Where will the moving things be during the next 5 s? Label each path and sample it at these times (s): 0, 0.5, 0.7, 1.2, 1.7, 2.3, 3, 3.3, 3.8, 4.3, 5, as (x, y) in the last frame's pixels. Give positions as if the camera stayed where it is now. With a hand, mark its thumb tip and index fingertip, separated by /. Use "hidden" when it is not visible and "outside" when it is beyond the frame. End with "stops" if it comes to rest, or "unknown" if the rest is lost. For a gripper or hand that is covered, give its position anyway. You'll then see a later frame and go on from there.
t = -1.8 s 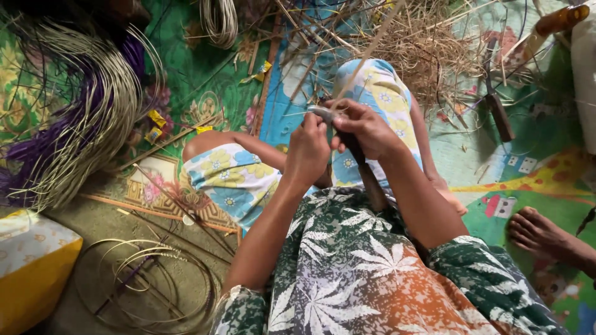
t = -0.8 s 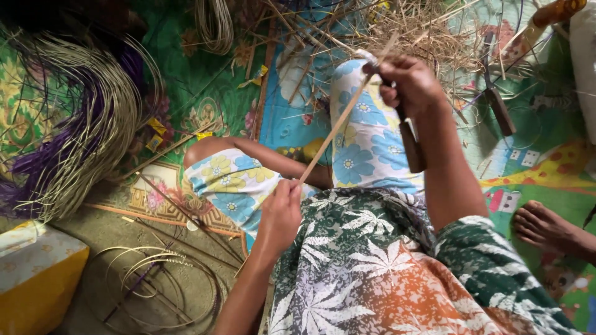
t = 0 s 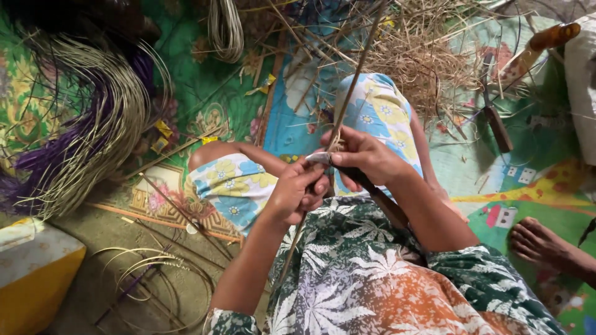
knife with dark wooden handle: (365, 183) (392, 161) (396, 157) (431, 126) (402, 145) (377, 154) (466, 83) (376, 152) (382, 158) (446, 114) (367, 175)
long thin bamboo strip: (333, 144) (346, 155) (349, 157) (346, 179) (324, 151) (328, 162) (318, 192) (324, 134) (340, 145) (337, 184) (329, 143)
left hand: (321, 166)/(325, 156) (318, 194)/(319, 193) (315, 203)/(316, 202) (310, 226)/(313, 226) (304, 179)/(310, 180) (317, 171)/(324, 177) (300, 215)/(303, 220) (312, 162)/(316, 159) (323, 170)/(325, 170) (312, 218)/(312, 219) (320, 157)/(319, 155)
right hand: (334, 156)/(323, 136) (373, 134)/(365, 119) (380, 125)/(374, 109) (436, 81)/(425, 73) (387, 100)/(373, 85) (356, 116)/(351, 108) (471, 33)/(475, 27) (357, 119)/(349, 94) (357, 128)/(349, 113) (445, 66)/(434, 54) (336, 148)/(332, 135)

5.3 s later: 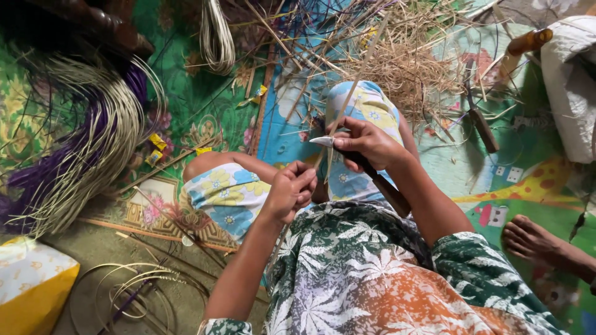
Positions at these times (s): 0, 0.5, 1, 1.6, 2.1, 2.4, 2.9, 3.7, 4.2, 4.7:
knife with dark wooden handle: (367, 167) (408, 122) (444, 105) (381, 156) (427, 120) (437, 117) (371, 155) (444, 89) (364, 171) (365, 160)
long thin bamboo strip: (320, 156) (315, 182) (300, 186) (329, 154) (316, 183) (298, 169) (328, 140) (299, 185) (319, 156) (311, 165)
left hand: (313, 169)/(311, 169) (299, 205)/(300, 204) (291, 203)/(291, 203) (320, 169)/(321, 166) (299, 206)/(300, 204) (292, 186)/(295, 181) (322, 152)/(324, 150) (287, 209)/(290, 203) (313, 167)/(314, 164) (301, 182)/(303, 177)
right hand: (337, 141)/(332, 129) (395, 82)/(389, 75) (430, 52)/(418, 46) (349, 128)/(343, 115) (408, 79)/(399, 70) (421, 68)/(413, 56) (343, 125)/(337, 114) (435, 44)/(430, 28) (332, 145)/(326, 135) (329, 135)/(325, 123)

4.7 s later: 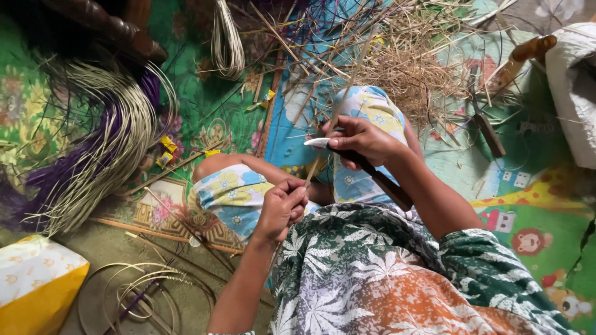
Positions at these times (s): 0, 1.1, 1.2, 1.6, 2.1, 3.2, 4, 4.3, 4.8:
knife with dark wooden handle: (366, 166) (417, 103) (388, 127) (354, 150) (368, 105) (377, 147) (345, 170) (347, 169) (384, 122)
long thin bamboo strip: (313, 170) (295, 167) (296, 160) (308, 145) (297, 168) (83, 107) (304, 146) (304, 149) (312, 160)
left hand: (303, 188)/(305, 183) (280, 204)/(282, 200) (287, 186)/(288, 184) (303, 163)/(305, 164) (287, 196)/(290, 196) (100, 114)/(67, 94) (301, 156)/(300, 150) (299, 156)/(300, 152) (294, 192)/(294, 194)
right hand: (331, 141)/(327, 130) (394, 59)/(388, 54) (364, 90)/(357, 84) (324, 119)/(319, 107) (349, 59)/(345, 48) (360, 107)/(355, 97) (315, 141)/(312, 130) (316, 138)/(316, 129) (363, 83)/(361, 74)

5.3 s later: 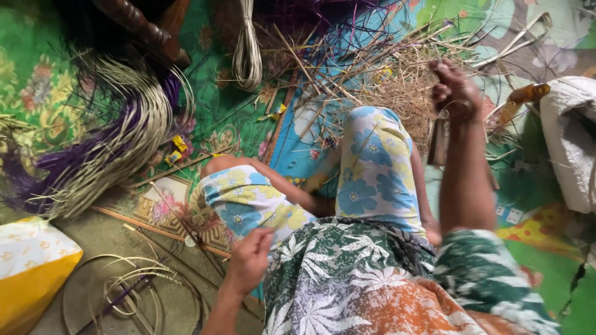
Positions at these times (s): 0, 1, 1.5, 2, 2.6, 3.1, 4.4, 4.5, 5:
knife with dark wooden handle: (440, 116) (437, 161) (362, 171) (367, 190) (426, 131) (427, 142) (376, 181) (377, 184) (414, 148)
long thin bamboo strip: (296, 200) (300, 108) (343, 122) (328, 172) (318, 203) (310, 163) (334, 168) (336, 168) (327, 182)
left hand: (270, 238)/(273, 232) (301, 116)/(297, 123) (318, 167)/(321, 168) (320, 181)/(328, 186) (292, 231)/(297, 241) (287, 204)/(292, 211) (300, 209)/(310, 215) (301, 210)/(311, 216) (287, 232)/(292, 229)
right hand: (438, 71)/(434, 62) (425, 121)/(421, 120) (344, 137)/(338, 120) (342, 162)/(337, 149) (416, 86)/(409, 76) (423, 86)/(417, 82) (357, 143)/(351, 130) (357, 149)/(350, 135) (414, 103)/(417, 73)

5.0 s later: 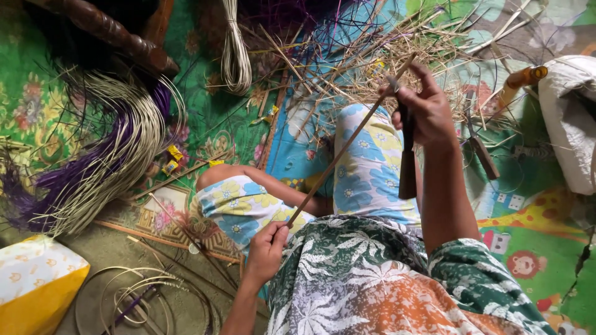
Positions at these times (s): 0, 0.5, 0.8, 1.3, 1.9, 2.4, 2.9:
knife with dark wooden handle: (408, 138) (369, 162) (354, 187) (365, 189) (363, 195) (369, 194) (369, 193)
long thin bamboo strip: (321, 179) (304, 179) (279, 215) (275, 222) (275, 228) (271, 236) (276, 230)
left hand: (285, 231)/(291, 228) (296, 203)/(300, 202) (318, 161)/(317, 167) (328, 164)/(320, 172) (323, 164)/(326, 161) (333, 163)/(329, 167) (337, 163)/(334, 170)
right hand: (404, 92)/(406, 61) (348, 125)/(345, 110) (325, 155)/(319, 144) (339, 155)/(331, 146) (338, 161)/(329, 149) stops

